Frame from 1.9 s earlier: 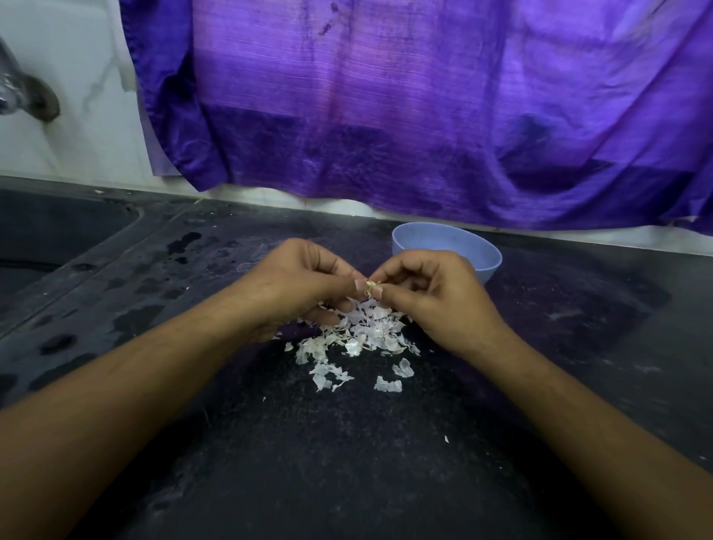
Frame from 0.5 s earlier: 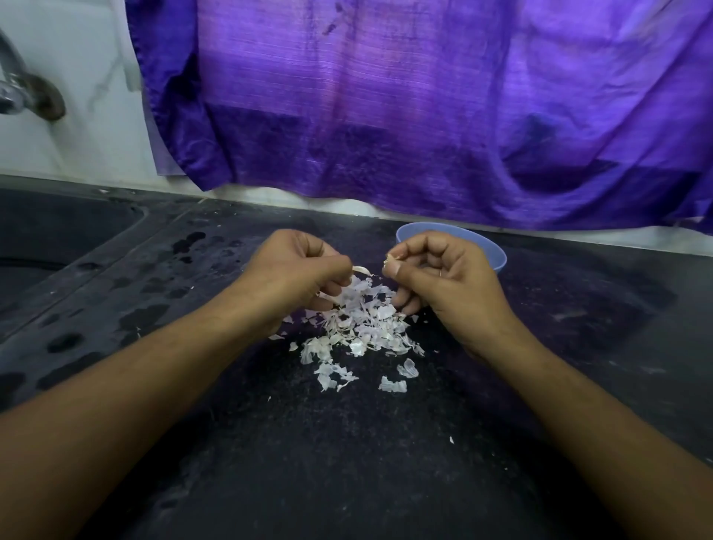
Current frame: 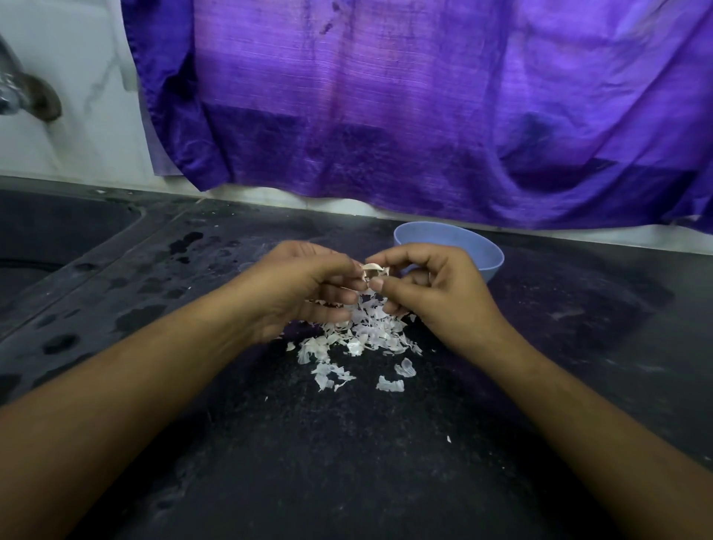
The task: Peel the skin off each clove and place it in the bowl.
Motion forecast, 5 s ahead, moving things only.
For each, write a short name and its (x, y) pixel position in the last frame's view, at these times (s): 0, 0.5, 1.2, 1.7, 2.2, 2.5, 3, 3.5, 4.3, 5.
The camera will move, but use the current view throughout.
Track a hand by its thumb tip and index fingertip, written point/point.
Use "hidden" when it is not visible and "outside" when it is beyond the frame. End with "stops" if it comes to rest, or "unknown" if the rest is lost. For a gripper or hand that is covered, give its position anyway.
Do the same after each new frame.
small garlic clove: (373, 268) (373, 271) (368, 286) (362, 287) (366, 281) (365, 283) (374, 287) (371, 290) (368, 295) (382, 264)
left hand: (361, 271)/(368, 278) (370, 276)/(367, 284) (368, 283)/(362, 294) (358, 282)/(361, 294) (359, 281)/(358, 286) (358, 278)/(360, 290) (370, 288)/(369, 293) (367, 287)/(366, 294) (365, 295)/(357, 308) (366, 274)/(359, 282)
right hand: (376, 282)/(371, 266) (378, 272)/(380, 271) (370, 290)/(365, 286) (367, 285)/(363, 282) (382, 263)/(380, 262) (380, 278)/(377, 276) (380, 286)/(379, 279) (379, 292)/(383, 283) (369, 304)/(370, 300) (382, 276)/(380, 266)

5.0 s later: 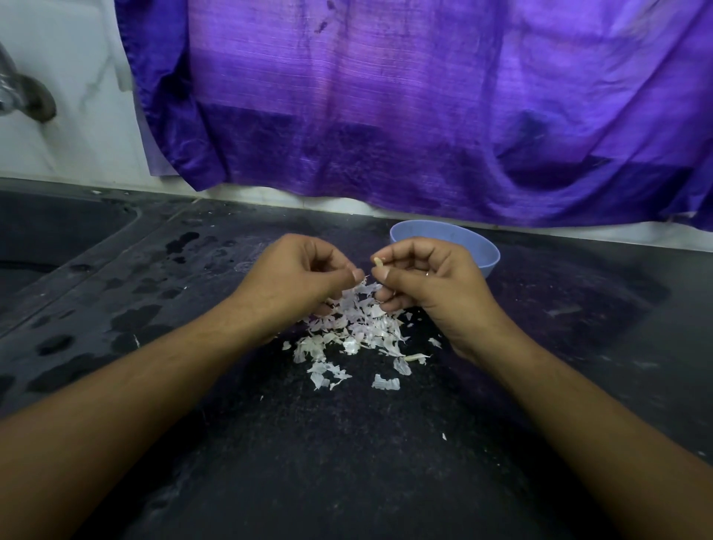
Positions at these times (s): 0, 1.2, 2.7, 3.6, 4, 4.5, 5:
small garlic clove: (378, 263) (371, 270) (370, 271) (365, 280) (369, 266) (365, 272) (361, 274)
left hand: (361, 273)/(354, 281) (372, 260)/(358, 273) (367, 273)/(361, 273) (354, 276)/(358, 288) (359, 266)/(364, 278) (359, 270)/(359, 282) (350, 277)/(356, 287)
right hand: (378, 275)/(376, 264) (374, 277)/(372, 280) (373, 282)/(371, 274) (360, 291)/(363, 276) (380, 267)/(375, 260) (373, 277)/(372, 273) (372, 279)/(363, 274)

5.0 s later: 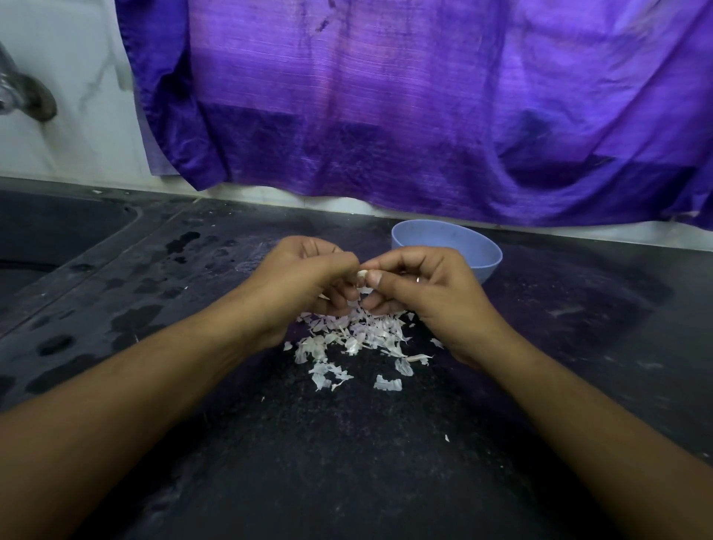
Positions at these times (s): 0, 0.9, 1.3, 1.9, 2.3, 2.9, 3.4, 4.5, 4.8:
small garlic clove: (363, 274) (370, 272) (372, 271) (373, 278) (368, 282) (377, 264) (369, 282) (373, 274) (371, 275)
left hand: (352, 277)/(358, 287) (363, 270)/(361, 283) (370, 264)/(367, 275) (365, 274)/(367, 286) (361, 280)/(359, 292) (381, 271)/(372, 275) (366, 284)/(362, 296) (374, 267)/(366, 278) (366, 272)/(365, 275)
right hand: (374, 279)/(365, 274) (373, 280)/(372, 278) (376, 276)/(375, 273) (377, 283)/(375, 284) (370, 285)/(368, 285) (387, 261)/(381, 257) (373, 274)/(373, 276) (375, 286)/(374, 274) (376, 281)/(375, 276)

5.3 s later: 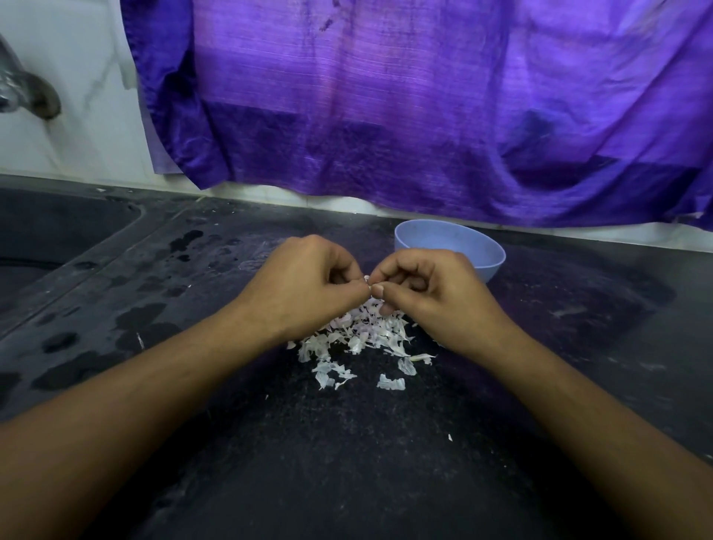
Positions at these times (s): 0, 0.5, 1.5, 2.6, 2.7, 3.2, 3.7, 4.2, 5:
small garlic clove: (369, 283) (371, 270) (382, 260) (376, 271) (378, 272) (377, 276) (373, 264) (416, 228) hidden
left hand: (368, 287)/(355, 302) (363, 274)/(365, 285) (368, 270)/(360, 280) (366, 273)/(371, 278) (370, 272)/(373, 277) (366, 277)/(367, 282) (368, 274)/(370, 282) (361, 262)/(359, 276) (372, 270)/(363, 287)
right hand: (376, 289)/(372, 288) (376, 283)/(373, 271) (392, 260)/(390, 258) (379, 279)/(384, 273) (381, 279)/(388, 273) (379, 282)/(386, 276) (377, 274)/(373, 269) (418, 237)/(415, 219) (428, 301)/(434, 298)

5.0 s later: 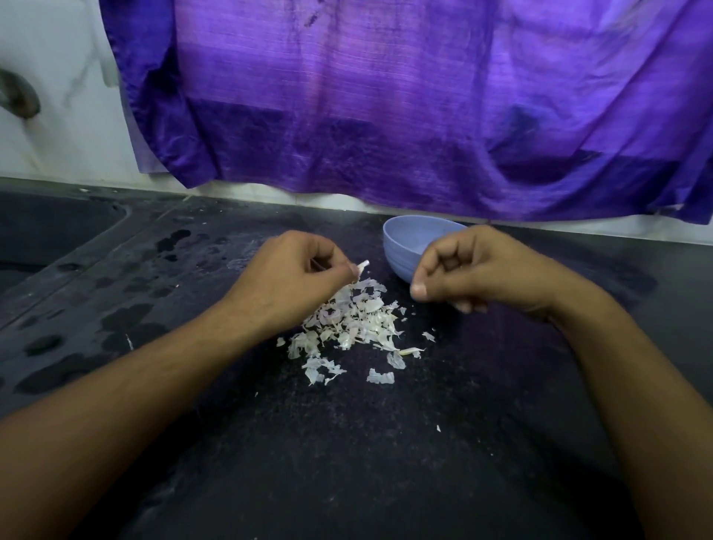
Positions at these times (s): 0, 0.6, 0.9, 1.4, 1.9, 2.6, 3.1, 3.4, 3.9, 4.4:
thin garlic clove: (409, 352) (398, 341) (374, 290) (360, 285) (356, 292) (361, 267) (355, 274) (361, 276) (360, 259) (380, 236)
left hand: (360, 265)/(351, 283) (363, 267)/(363, 291) (378, 287)/(368, 298) (361, 278)/(357, 289) (349, 292)/(347, 301) (363, 270)/(362, 276) (360, 274)/(352, 286) (362, 277)/(347, 296) (360, 273)/(356, 283) (359, 273)/(349, 287)
right hand: (416, 295)/(422, 292) (398, 340)/(398, 337) (378, 298)/(380, 289) (368, 287)/(368, 283) (362, 294)/(361, 291) (368, 270)/(368, 266) (361, 276)/(363, 274) (364, 281)/(361, 280) (366, 276)/(362, 265) (382, 249)/(377, 240)

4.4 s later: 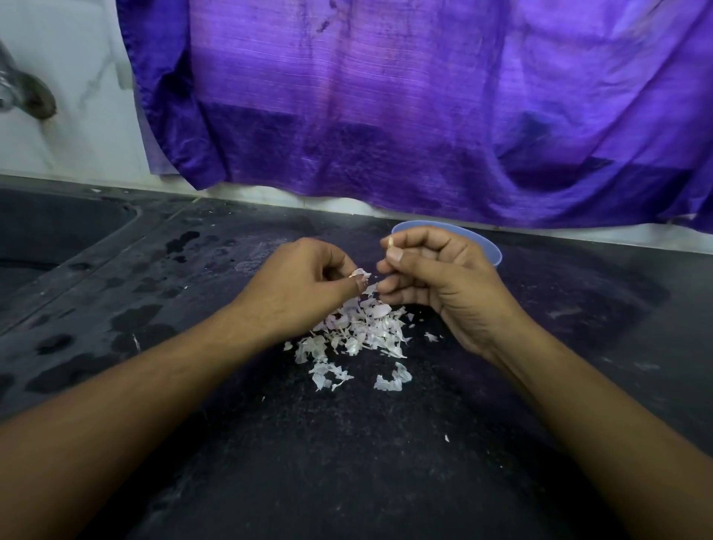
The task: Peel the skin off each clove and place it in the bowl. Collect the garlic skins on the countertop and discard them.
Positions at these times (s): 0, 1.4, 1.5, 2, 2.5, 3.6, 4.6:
left hand: (367, 278)/(357, 292) (338, 280)/(335, 263) (348, 307)/(332, 282) (340, 295)/(339, 291) (354, 330)/(346, 324) (342, 329)/(318, 313) (348, 292)/(350, 268)
right hand: (392, 255)/(387, 246) (372, 305)/(372, 284) (357, 331)/(370, 292) (386, 301)/(374, 299) (375, 338)/(385, 331) (406, 318)/(401, 320) (349, 321)/(358, 278)

